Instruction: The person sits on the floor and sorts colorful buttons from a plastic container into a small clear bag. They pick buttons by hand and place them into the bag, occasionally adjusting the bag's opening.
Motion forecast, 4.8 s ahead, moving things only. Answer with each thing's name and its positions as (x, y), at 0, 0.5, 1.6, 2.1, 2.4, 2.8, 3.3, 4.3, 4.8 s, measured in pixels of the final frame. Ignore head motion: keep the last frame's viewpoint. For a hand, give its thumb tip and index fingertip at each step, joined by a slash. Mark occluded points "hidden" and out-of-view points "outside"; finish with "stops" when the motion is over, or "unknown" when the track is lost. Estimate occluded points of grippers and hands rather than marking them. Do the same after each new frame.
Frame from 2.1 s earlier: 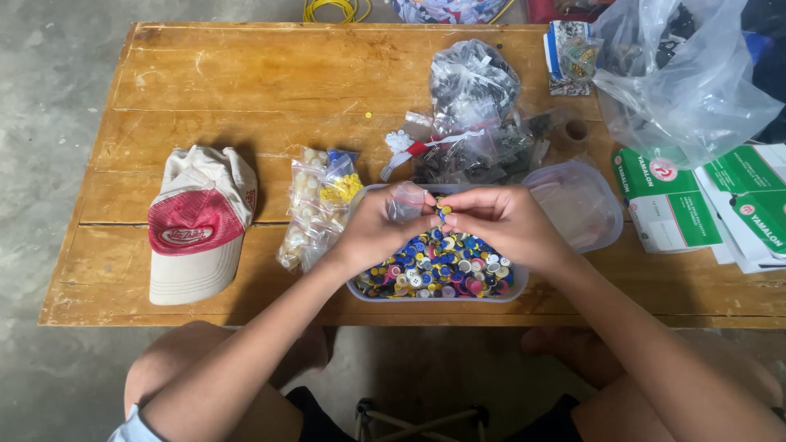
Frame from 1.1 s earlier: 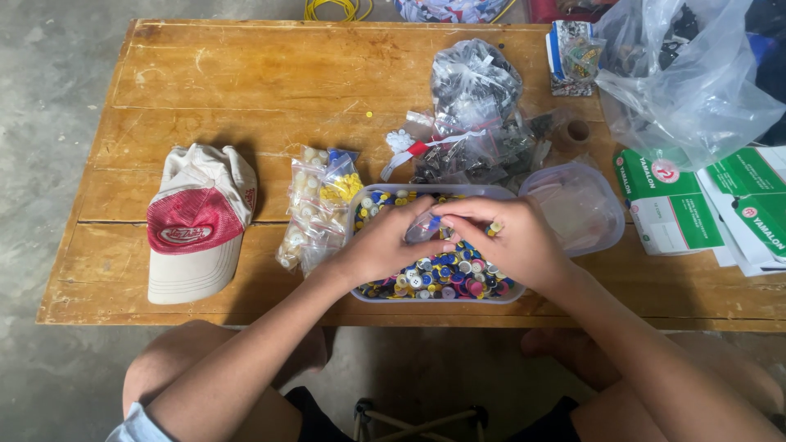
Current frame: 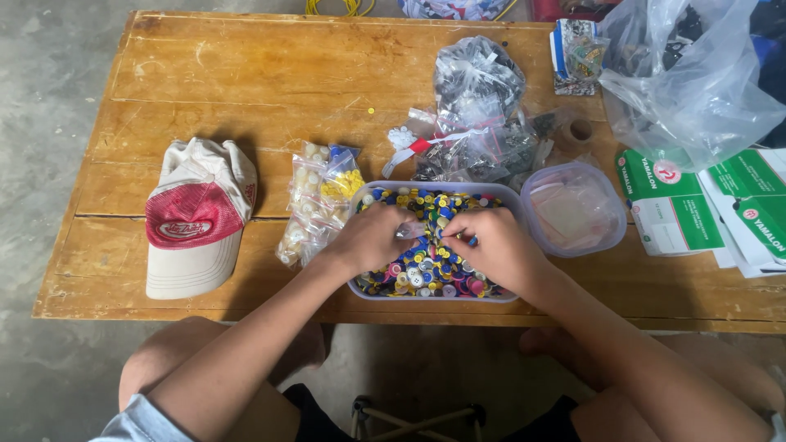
small clear plastic bag: (409, 230) (414, 224) (406, 204) (403, 203) (417, 225) (418, 226) (408, 218) (408, 222) (403, 213)
blue button: hidden (434, 230) (437, 218) (450, 200) (432, 217) hidden hidden hidden hidden
left hand: (412, 240)/(421, 226) (426, 235)/(435, 226) (432, 219)/(433, 214) (434, 216)/(431, 206) (440, 235)/(440, 227) (444, 232)/(438, 227) (432, 234)/(424, 222) (422, 236)/(433, 219) (438, 235)/(436, 213)
right hand: (451, 236)/(441, 235) (444, 235)/(433, 227) (442, 225)/(437, 216) (455, 207)/(452, 201) (442, 221)/(434, 214) (443, 222)/(423, 217) (448, 244)/(448, 236) (439, 234)/(430, 229) (446, 227)/(437, 221)

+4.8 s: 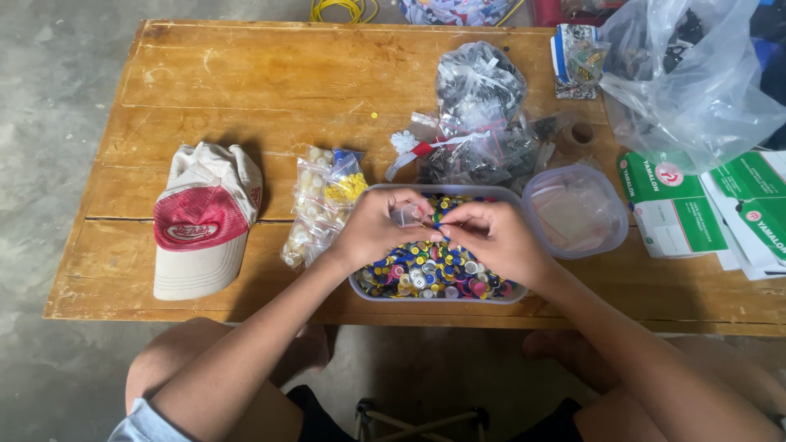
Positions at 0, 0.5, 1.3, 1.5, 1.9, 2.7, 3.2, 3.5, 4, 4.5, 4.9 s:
small clear plastic bag: (405, 215) (417, 228) (404, 247) (407, 251) (406, 248) (404, 243) (405, 246) (407, 247) (407, 249) (404, 226) (402, 218)
left hand: (440, 236)/(438, 214) (449, 252)/(441, 239) (400, 258)/(411, 250) (401, 265)/(412, 254) (402, 265)/(408, 245) (395, 254)/(402, 242) (399, 260)/(407, 245) (408, 263)/(413, 246) (401, 263)/(413, 248) (420, 233)/(427, 226) (423, 222)/(430, 218)
right hand: (448, 228)/(440, 222) (442, 225)/(429, 219) (434, 268)/(427, 265) (439, 263)/(434, 260) (430, 259)/(426, 255) (427, 259)/(424, 247) (429, 259)/(425, 252) (430, 258)/(427, 256) (429, 257)/(423, 250) (432, 242)/(428, 233) (435, 231)/(431, 217)

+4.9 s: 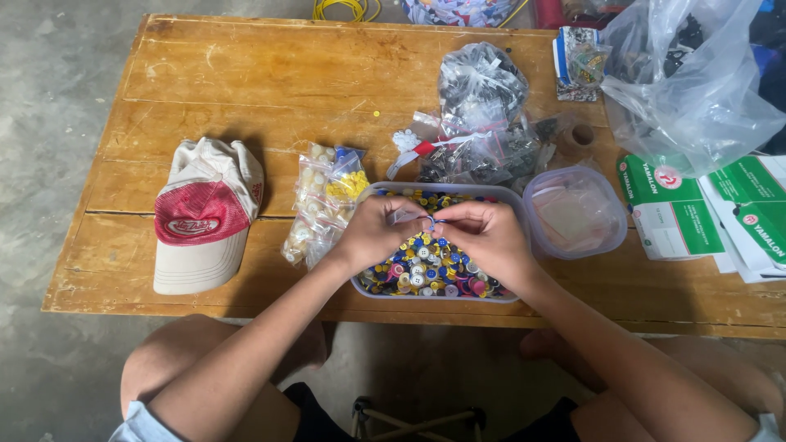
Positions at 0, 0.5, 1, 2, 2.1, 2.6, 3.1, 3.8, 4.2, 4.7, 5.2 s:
small clear plastic bag: (404, 216) (399, 211) (399, 208) (417, 210) (423, 214) (431, 216) (432, 228) (393, 181) (415, 231) (406, 222) (417, 225)
blue button: (432, 220) (430, 217) (437, 211) (459, 189) (455, 194) (457, 202) hidden hidden hidden hidden hidden
left hand: (425, 220)/(432, 217) (429, 225)/(423, 214) (431, 218)/(430, 213) (447, 221)/(442, 219) (455, 223)/(448, 214) (454, 228)/(447, 202) (456, 250)/(448, 215) (411, 174)/(417, 204) (414, 253)/(413, 234) (406, 244)/(413, 226) (411, 240)/(421, 219)
right hand: (436, 230)/(433, 215) (439, 225)/(437, 210) (442, 221)/(440, 205) (467, 192)/(474, 184) (463, 197)/(470, 188) (464, 205)/(469, 194) (454, 221)/(444, 210) (463, 233)/(464, 219) (441, 247)/(440, 226) (451, 231)/(439, 218) (450, 219)/(440, 220)

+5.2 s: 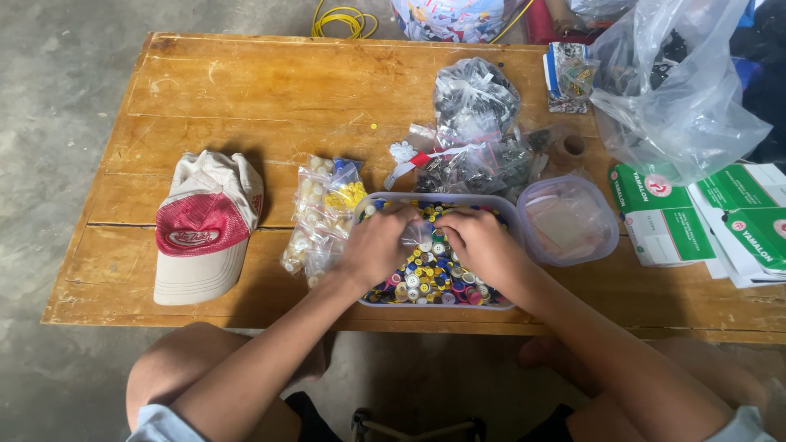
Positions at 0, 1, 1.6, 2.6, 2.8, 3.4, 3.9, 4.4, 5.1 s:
small clear plastic bag: (415, 232) (404, 222) (405, 220) (403, 209) (403, 207) (406, 207) (394, 206) stops
left hand: (409, 247)/(419, 227) (407, 234)/(418, 229) (411, 227)/(421, 222) (423, 212)/(426, 209) (420, 212)/(426, 207) (427, 216)/(431, 206) (430, 208)/(429, 216) (431, 210)/(428, 209) (436, 192)/(437, 207)
right hand: (448, 226)/(437, 227) (439, 232)/(428, 232) (437, 244)/(435, 242) (437, 223)/(433, 213) (437, 224)/(433, 214) (436, 217)/(435, 203) (434, 219)/(436, 202) (433, 216)/(434, 204) (443, 212)/(439, 203)

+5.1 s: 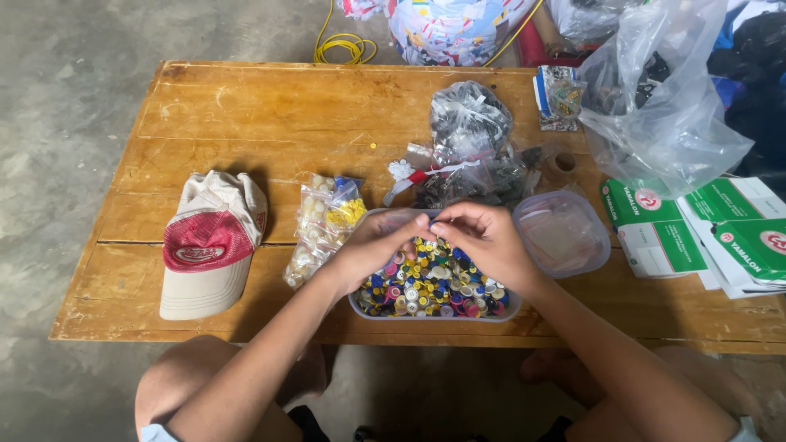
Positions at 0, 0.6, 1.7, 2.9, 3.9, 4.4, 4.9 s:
small clear plastic bag: (395, 223) (413, 253) (412, 251) (423, 247) (421, 263) (421, 251) (424, 247)
left hand: (430, 211)/(432, 224) (440, 266)/(442, 266) (434, 264)/(435, 255) (427, 260)/(414, 243) (430, 264)/(419, 262) (431, 251)/(423, 249) (430, 256)/(422, 255)
right hand: (438, 229)/(434, 221) (425, 246)/(422, 241) (431, 258)/(427, 257) (429, 239)/(424, 236) (409, 308)/(443, 259) (437, 278)/(446, 242) (432, 262)/(435, 256)

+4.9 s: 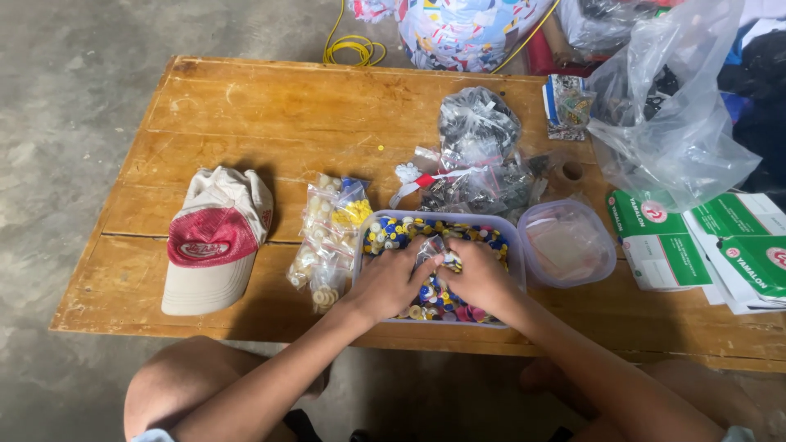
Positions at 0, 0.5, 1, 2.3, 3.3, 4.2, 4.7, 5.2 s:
small clear plastic bag: (430, 250) (428, 251) (426, 247) (410, 273) (418, 257) (402, 259) (404, 256) (390, 256)
left hand: (436, 260)/(427, 258) (434, 253)/(428, 267) (433, 249)/(428, 260) (406, 289)/(409, 263) (419, 270)/(413, 258) (412, 259)/(413, 250) (417, 256)/(400, 261) (404, 251)/(407, 262)
right hand: (437, 266)/(439, 260) (435, 253)/(445, 269) (446, 265)/(443, 255) (456, 257)/(433, 240) (440, 262)/(459, 262) (432, 279)/(436, 247) (420, 311)/(410, 272) (478, 269)/(461, 254)

